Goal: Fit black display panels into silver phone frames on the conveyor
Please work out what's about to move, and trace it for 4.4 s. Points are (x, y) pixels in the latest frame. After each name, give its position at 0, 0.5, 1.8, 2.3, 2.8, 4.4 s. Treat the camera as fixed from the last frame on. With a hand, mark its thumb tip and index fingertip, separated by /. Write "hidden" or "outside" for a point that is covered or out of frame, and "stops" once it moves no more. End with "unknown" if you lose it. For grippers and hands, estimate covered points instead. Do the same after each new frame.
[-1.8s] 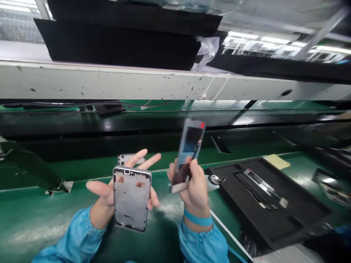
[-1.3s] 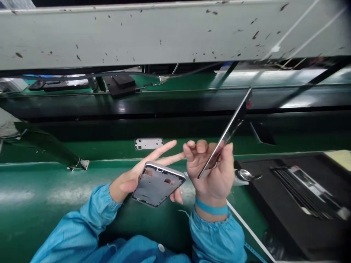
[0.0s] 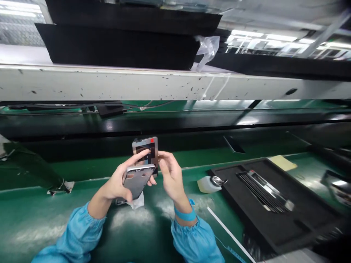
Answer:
silver phone frame: (137, 182) (157, 188) (135, 189) (122, 194) (129, 179) (132, 173)
black display panel: (146, 154) (163, 163) (150, 157) (188, 174) (177, 186) (136, 166)
left hand: (129, 203)/(150, 150) (163, 224)/(166, 161) (110, 154)/(153, 149) (97, 154)/(140, 149) (105, 144)/(133, 137) (130, 154)/(128, 148)
right hand: (160, 159)/(154, 156) (173, 158)/(171, 157) unknown

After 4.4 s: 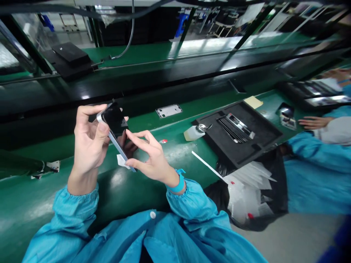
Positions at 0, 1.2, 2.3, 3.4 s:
black display panel: (118, 131) (115, 146) (114, 138) (109, 137)
left hand: (104, 117)/(102, 112) (68, 107)/(103, 110) (78, 107)/(96, 107) (70, 109)/(94, 105)
right hand: (122, 166)/(122, 132) (138, 160)/(134, 175) (120, 175)/(124, 189) (115, 176)/(120, 188)

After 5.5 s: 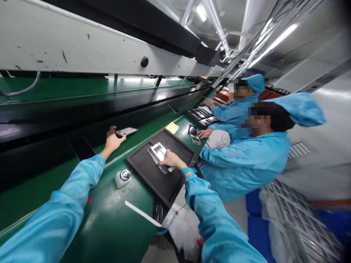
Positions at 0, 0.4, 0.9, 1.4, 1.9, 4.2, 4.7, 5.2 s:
silver phone frame: (126, 132) (53, 157) hidden outside outside hidden hidden hidden
black display panel: (160, 153) (155, 158) (153, 167) (169, 172) outside outside hidden hidden
left hand: (123, 131)/(118, 127) (24, 148)/(18, 147) outside unknown
right hand: (158, 165)/(163, 156) (153, 171)/(158, 163) (147, 170)/(158, 170) (159, 169)/(171, 168) outside unknown

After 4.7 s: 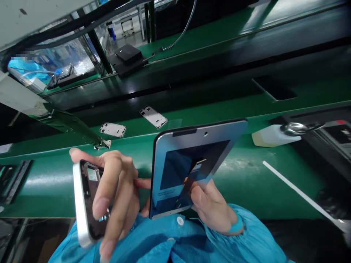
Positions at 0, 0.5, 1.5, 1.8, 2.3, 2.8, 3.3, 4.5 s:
silver phone frame: (123, 175) (150, 162) (140, 164) (145, 138) (142, 135) (148, 137) (156, 143) (172, 166)
black display panel: hidden hidden (220, 139) (211, 141) (182, 153) (193, 147) (177, 143) (172, 167)

